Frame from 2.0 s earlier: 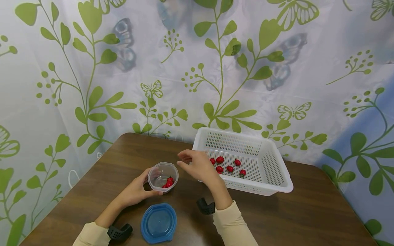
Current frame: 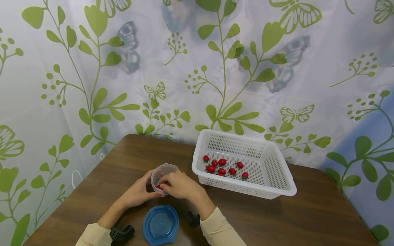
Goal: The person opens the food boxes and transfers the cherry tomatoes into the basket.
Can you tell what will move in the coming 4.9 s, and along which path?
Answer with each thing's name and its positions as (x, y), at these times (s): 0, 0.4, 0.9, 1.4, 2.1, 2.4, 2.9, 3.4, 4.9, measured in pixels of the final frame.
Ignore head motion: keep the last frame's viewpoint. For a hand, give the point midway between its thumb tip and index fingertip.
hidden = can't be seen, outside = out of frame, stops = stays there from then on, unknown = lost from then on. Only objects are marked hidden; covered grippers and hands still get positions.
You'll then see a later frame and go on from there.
red cherry tomato: (159, 187) (159, 186) (159, 183) (161, 175) (174, 163) (183, 157) (203, 149) (220, 147) hidden
right hand: (162, 188) (162, 188) (159, 187) (163, 176) (174, 163) (183, 157) (205, 148) (222, 146) (227, 149)

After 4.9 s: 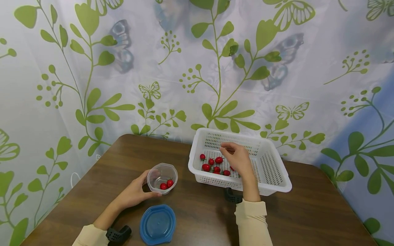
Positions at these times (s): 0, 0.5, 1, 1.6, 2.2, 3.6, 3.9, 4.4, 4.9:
red cherry tomato: (170, 183) (170, 183) (170, 183) (170, 183) hidden hidden hidden (156, 184) (157, 181)
right hand: (223, 148) (205, 147) (182, 157) (163, 172) (160, 184) stops

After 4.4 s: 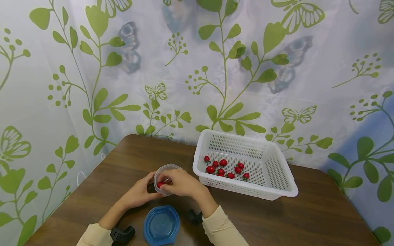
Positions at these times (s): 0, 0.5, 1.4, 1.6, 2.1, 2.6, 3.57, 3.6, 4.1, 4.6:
red cherry tomato: (160, 184) (161, 182) (182, 160) (193, 155) (221, 150) (236, 154) (233, 168) stops
right hand: (161, 187) (162, 184) (184, 162) (195, 157) (223, 151) (238, 154) (240, 156) (240, 156) (216, 155) (182, 167)

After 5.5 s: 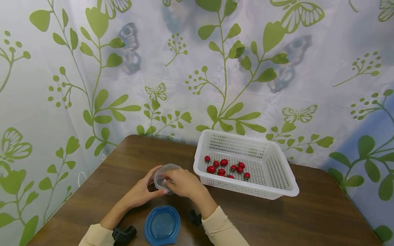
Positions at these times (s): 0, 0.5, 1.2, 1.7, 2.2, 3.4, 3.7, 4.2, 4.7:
red cherry tomato: hidden hidden hidden (165, 177) (175, 165) (215, 152) (223, 154) (224, 156) hidden
right hand: (167, 182) (165, 186) (163, 184) (164, 179) (175, 166) (217, 152) (224, 155) (226, 156) unknown

